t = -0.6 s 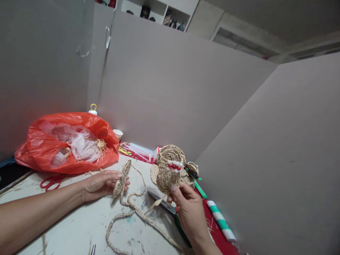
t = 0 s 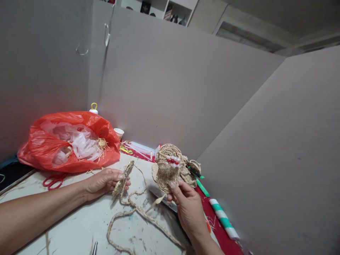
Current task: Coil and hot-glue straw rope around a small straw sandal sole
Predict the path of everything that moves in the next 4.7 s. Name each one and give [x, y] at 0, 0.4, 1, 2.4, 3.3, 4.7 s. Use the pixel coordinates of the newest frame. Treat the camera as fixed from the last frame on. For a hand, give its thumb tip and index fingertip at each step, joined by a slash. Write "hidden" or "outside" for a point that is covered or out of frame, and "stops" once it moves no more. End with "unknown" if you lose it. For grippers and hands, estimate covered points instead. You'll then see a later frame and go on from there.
small coiled straw sole: [123, 180] [123, 177] [123, 177] [122, 176] [121, 180] [121, 170]
straw sandal with red and white trim: [168, 167] [168, 168] [167, 168] [168, 166] [161, 166] [161, 166]
long braided straw rope: [146, 216] [145, 216] [146, 217] [147, 217] [154, 224] [156, 233]
left hand: [125, 177]/[127, 181] [123, 173]/[126, 176] [123, 173]/[127, 176] [121, 173]/[126, 176] [117, 178]/[129, 178] [119, 166]/[127, 172]
right hand: [170, 182]/[168, 187] [169, 183]/[167, 185] [169, 184]/[168, 190] [169, 182]/[168, 184] [166, 187]/[161, 182] [204, 168]/[204, 171]

